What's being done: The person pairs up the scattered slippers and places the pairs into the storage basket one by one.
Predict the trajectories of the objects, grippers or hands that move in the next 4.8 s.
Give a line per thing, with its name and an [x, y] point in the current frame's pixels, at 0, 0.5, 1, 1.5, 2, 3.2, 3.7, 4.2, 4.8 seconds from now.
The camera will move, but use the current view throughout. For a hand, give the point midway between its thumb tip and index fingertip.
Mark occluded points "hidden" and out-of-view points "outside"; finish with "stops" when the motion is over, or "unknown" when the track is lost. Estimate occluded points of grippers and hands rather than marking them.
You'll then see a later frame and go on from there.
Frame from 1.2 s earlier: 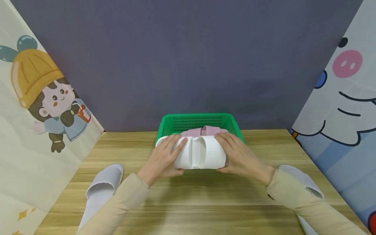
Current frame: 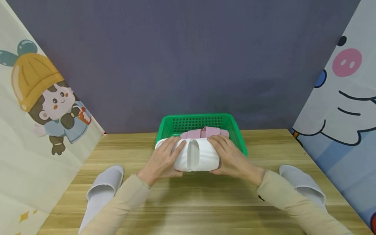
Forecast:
pair of white slippers: [193, 155] [193, 156] [193, 156] [193, 155] [193, 150] [209, 144] [208, 138] [204, 135] [204, 137]
left hand: [185, 158] [187, 159] [187, 158] [187, 157] [187, 160] [159, 144] stops
right hand: [211, 158] [211, 159] [209, 159] [208, 156] [211, 153] [230, 148] [227, 141] [220, 136] [220, 138]

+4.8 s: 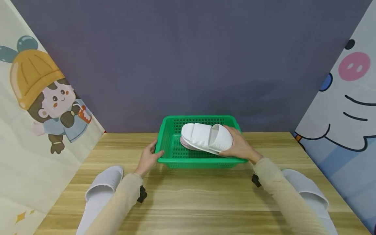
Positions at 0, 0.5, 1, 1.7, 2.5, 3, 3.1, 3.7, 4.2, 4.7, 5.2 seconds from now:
pair of white slippers: [206, 138] [207, 147] stops
light gray slipper: [99, 197] [99, 197] [99, 197] [99, 197] [99, 197] [99, 197] [99, 197] [98, 204] [98, 203] [105, 203] [106, 205]
light gray slipper: [310, 197] [310, 197] [310, 197] [310, 197] [310, 197] [310, 197] [310, 197] [315, 214] [309, 208] [312, 209] [314, 210]
left hand: [160, 145] [161, 145] [160, 145] [159, 147] [133, 173] [94, 179] [92, 180] [103, 188] [102, 193] [106, 194] [108, 197]
right hand: [223, 140] [224, 138] [224, 138] [228, 136] [264, 160] [287, 183] [292, 188] [306, 191] [307, 188] stops

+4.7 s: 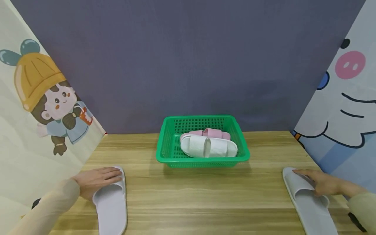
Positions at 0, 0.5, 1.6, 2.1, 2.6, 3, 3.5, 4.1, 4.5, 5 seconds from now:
light gray slipper: [110, 202] [111, 203] [133, 182] [142, 175] [151, 159] [155, 160] [160, 159] [165, 154] [171, 150] [178, 148]
light gray slipper: [309, 202] [309, 202] [300, 187] [289, 172] [286, 156] [283, 152] [276, 146] [271, 143] [263, 138] [251, 134]
left hand: [109, 194] [111, 197] [117, 181] [123, 175] [133, 162] [138, 162] [144, 159] [150, 153] [159, 150] [169, 148]
right hand: [307, 184] [308, 185] [304, 165] [305, 153] [310, 142] [306, 139] [299, 134] [294, 132] [288, 129] [277, 126]

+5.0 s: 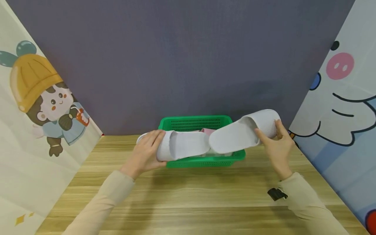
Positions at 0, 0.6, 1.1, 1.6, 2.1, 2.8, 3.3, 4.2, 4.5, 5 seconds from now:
light gray slipper: [174, 146] [179, 144] [181, 144] [182, 143] [183, 144] [183, 143] [182, 142] [186, 142] [183, 143] [182, 147]
light gray slipper: [245, 133] [233, 131] [225, 132] [223, 134] [219, 135] [216, 137] [212, 137] [211, 138] [210, 139] [209, 144]
left hand: [166, 148] [175, 147] [180, 145] [183, 144] [184, 145] [184, 145] [184, 144] [187, 144] [184, 145] [181, 150]
right hand: [271, 125] [258, 123] [250, 125] [247, 128] [239, 129] [234, 132] [229, 133] [222, 136] [220, 139] [220, 148]

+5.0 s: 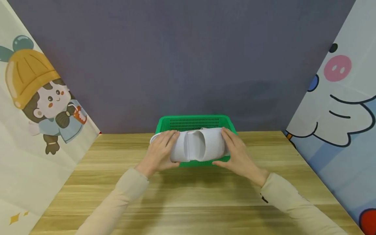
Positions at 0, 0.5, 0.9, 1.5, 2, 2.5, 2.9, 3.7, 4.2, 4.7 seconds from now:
light gray slipper: [181, 146] [181, 150] [182, 150] [183, 150] [185, 150] [185, 149] [185, 149] [186, 151] [191, 143] [197, 139]
light gray slipper: [209, 144] [209, 151] [207, 151] [206, 150] [206, 150] [206, 150] [205, 151] [207, 152] [214, 147] [223, 143]
left hand: [180, 149] [181, 154] [181, 153] [183, 152] [185, 152] [185, 150] [185, 151] [188, 152] [187, 151] [164, 149]
right hand: [219, 148] [217, 154] [214, 153] [212, 153] [211, 153] [211, 153] [211, 154] [212, 155] [219, 149] [228, 146]

